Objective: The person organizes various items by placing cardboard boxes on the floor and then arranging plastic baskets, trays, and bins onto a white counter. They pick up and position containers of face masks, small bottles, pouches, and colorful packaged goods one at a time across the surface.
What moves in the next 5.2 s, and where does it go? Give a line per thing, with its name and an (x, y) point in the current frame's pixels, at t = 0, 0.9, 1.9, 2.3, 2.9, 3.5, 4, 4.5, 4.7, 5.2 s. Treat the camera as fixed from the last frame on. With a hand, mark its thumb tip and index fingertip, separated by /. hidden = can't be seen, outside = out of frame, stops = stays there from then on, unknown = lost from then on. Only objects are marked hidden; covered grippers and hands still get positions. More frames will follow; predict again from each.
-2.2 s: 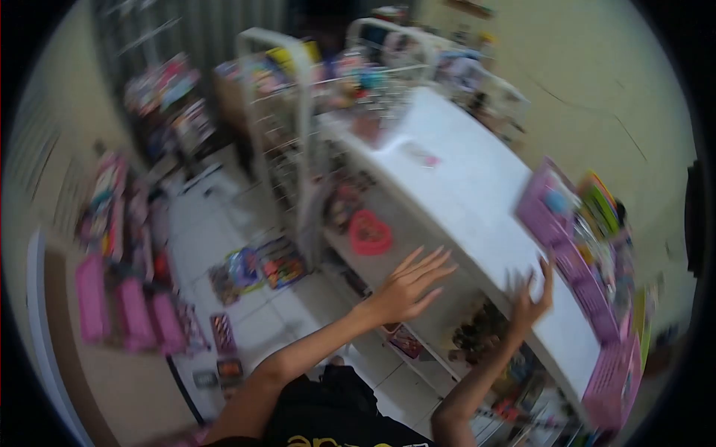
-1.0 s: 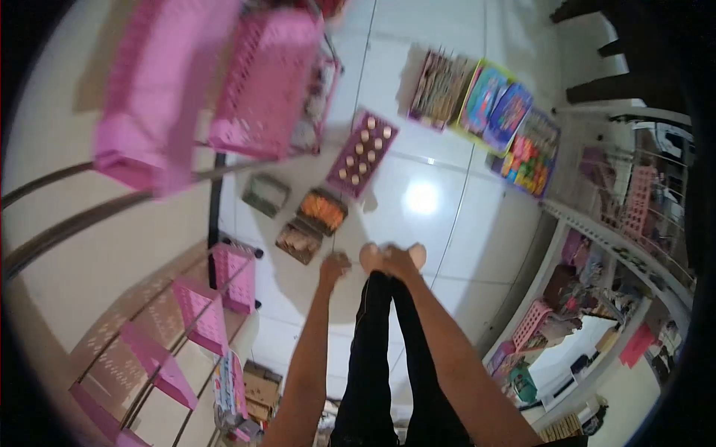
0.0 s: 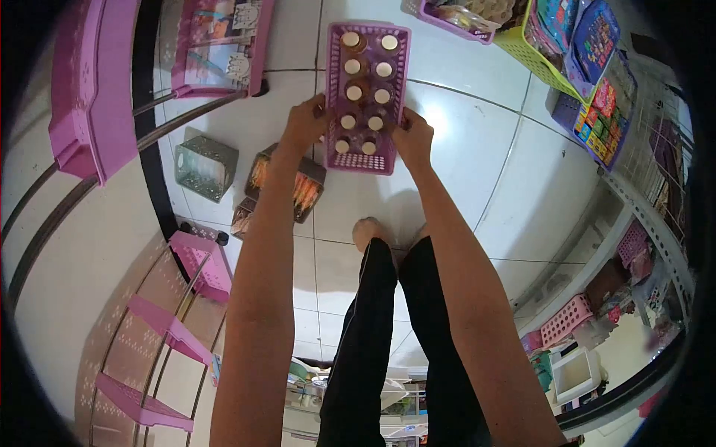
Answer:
purple basket of small bottles: (366, 97) (496, 388) hidden hidden hidden hidden hidden hidden hidden hidden
left hand: (333, 110)/(329, 103) (446, 397)/(447, 378) unknown
right hand: (393, 124)/(397, 119) (499, 387)/(495, 394) unknown

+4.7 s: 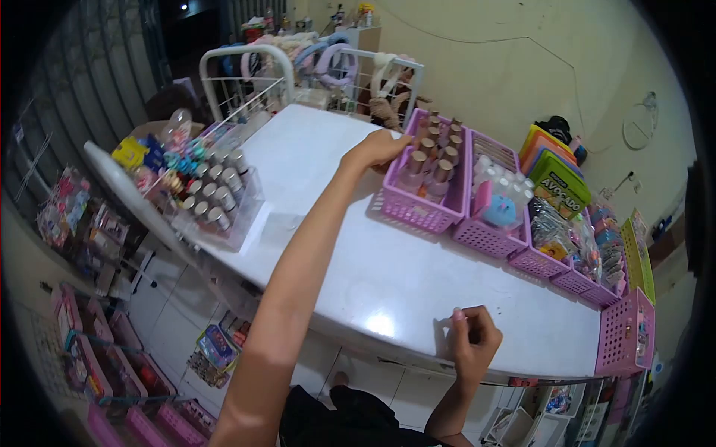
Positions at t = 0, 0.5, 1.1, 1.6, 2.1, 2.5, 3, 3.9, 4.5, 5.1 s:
brown bin of orange packets: (255, 440) (255, 440) (255, 440) (255, 440) (256, 439) (247, 421) (222, 401) (595, 401) (615, 373) (618, 357)
brown bin of polka-dot packets: outside outside outside outside outside (253, 445) (208, 431) (378, 446) (602, 409) (603, 361)
left hand: (411, 145)/(396, 158) (233, 403)/(244, 409) outside outside outside outside (208, 443)/(213, 442) outside/(325, 446) (574, 424)/(572, 415) (599, 371)/(589, 365)
right hand: (458, 312)/(459, 322) (457, 330)/(455, 324) (212, 412)/(213, 411) (256, 431)/(253, 425) (261, 435)/(261, 430) (254, 417)/(254, 413) (243, 409)/(248, 410) (593, 422)/(597, 413) (610, 391)/(613, 391) (595, 384)/(607, 379)

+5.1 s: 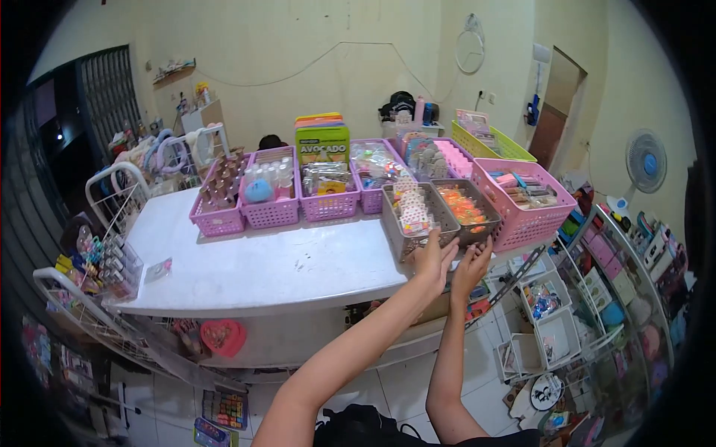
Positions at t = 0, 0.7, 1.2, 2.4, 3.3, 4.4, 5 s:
pale green bin of clear packets: outside outside outside outside outside (177, 406) (166, 381)
purple basket of animal-face packets: outside outside outside outside outside (246, 436) (239, 327)
left hand: (437, 230)/(437, 236) outside outside outside outside (159, 430)/(171, 424) (146, 408)/(162, 400)
right hand: (475, 247)/(489, 236) (227, 358)/(224, 344) outside outside outside outside (343, 369)/(333, 356)

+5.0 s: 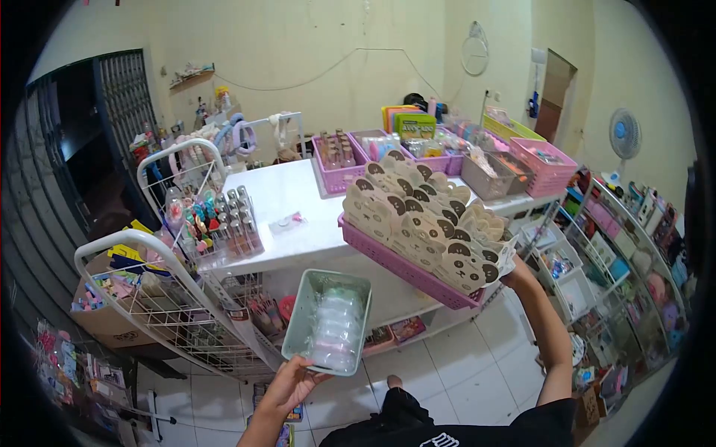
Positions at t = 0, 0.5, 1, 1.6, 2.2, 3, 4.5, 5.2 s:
pale green bin of clear packets: (328, 322) (327, 256) (330, 287) (331, 282) (328, 279) (476, 180) (465, 188) (465, 188)
purple basket of animal-face packets: (425, 232) (431, 218) (459, 205) (424, 176) (422, 177) (382, 179) stops
left hand: (309, 360)/(320, 348) (317, 302)/(324, 292) (317, 333)/(320, 315) (322, 330)/(326, 315) (325, 329)/(321, 314) (473, 217)/(470, 216) (365, 265)/(339, 252) outside
right hand: (492, 246)/(479, 246) (483, 256)/(473, 257) (467, 245)/(455, 244) (407, 201)/(398, 207) (460, 199)/(473, 176) (512, 198)/(505, 182) (474, 194)/(483, 181) (251, 393)/(239, 383)

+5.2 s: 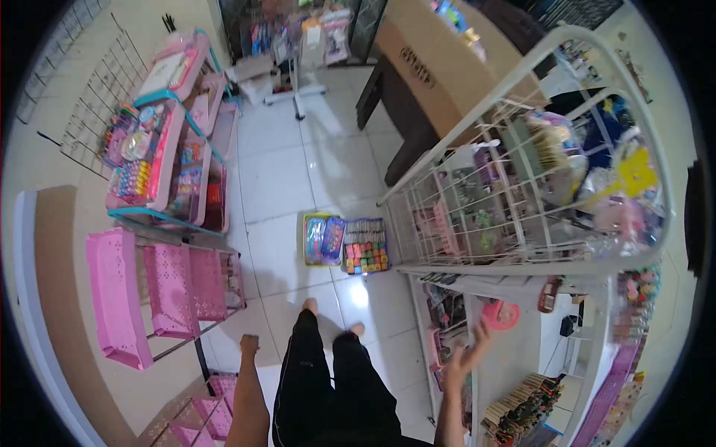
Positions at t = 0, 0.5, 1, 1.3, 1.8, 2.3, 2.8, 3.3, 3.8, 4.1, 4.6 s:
lime green basket of pouches: (323, 240) (323, 240) (322, 241) (321, 242) (321, 278) (377, 334) outside outside hidden hidden (673, 296)
left hand: (257, 333)/(255, 331) (306, 287)/(307, 288) (311, 263)/(313, 264) (309, 269)/(312, 270) (301, 318)/(304, 318) (337, 396)/(344, 383) (344, 446)/(357, 424) outside unknown
right hand: (459, 341)/(473, 325) (335, 273)/(340, 276) (335, 264)/(334, 263) (334, 270)/(333, 267) (337, 328)/(337, 323) (381, 393)/(387, 373) outside outside unknown

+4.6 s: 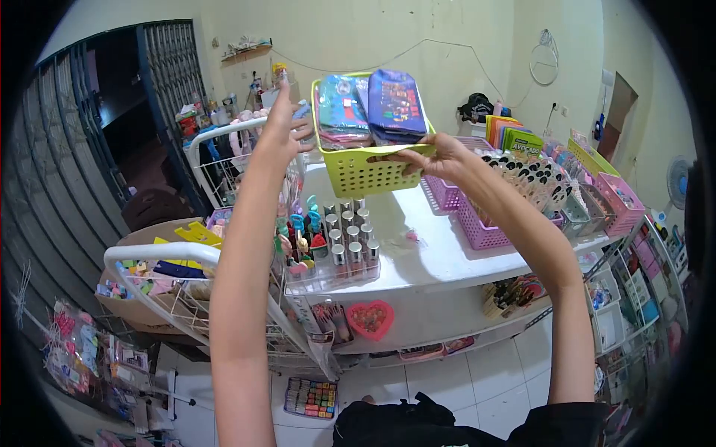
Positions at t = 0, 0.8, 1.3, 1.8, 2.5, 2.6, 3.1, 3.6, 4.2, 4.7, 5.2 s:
lime green basket of pouches: (371, 132) (391, 152) stops
clear organizer of cosmetics: (330, 244) (328, 243) (331, 245) (381, 227) (428, 211) stops
small clear packet with pink item: (405, 238) (405, 238) (420, 230) (443, 252) (581, 254) (595, 248) (630, 217) (621, 187) (561, 171) hidden hidden
left hand: (291, 80)/(299, 105) (324, 281)/(269, 252) (329, 281)/(270, 242) (374, 266)/(320, 215) (407, 251)/(366, 217) (423, 260)/(383, 240) (609, 233)/(605, 227) (602, 203)/(602, 196) (602, 210)/(602, 196) (510, 433)/outside outside
right hand: (420, 141)/(406, 156) (432, 199)/(426, 189) (431, 228)/(426, 221) (451, 251)/(446, 246) (590, 257)/(588, 256) (601, 250)/(600, 248) (634, 218)/(633, 215) (626, 183)/(623, 183) (566, 173)/(564, 165) (613, 179)/(610, 173) (483, 381)/(472, 385)

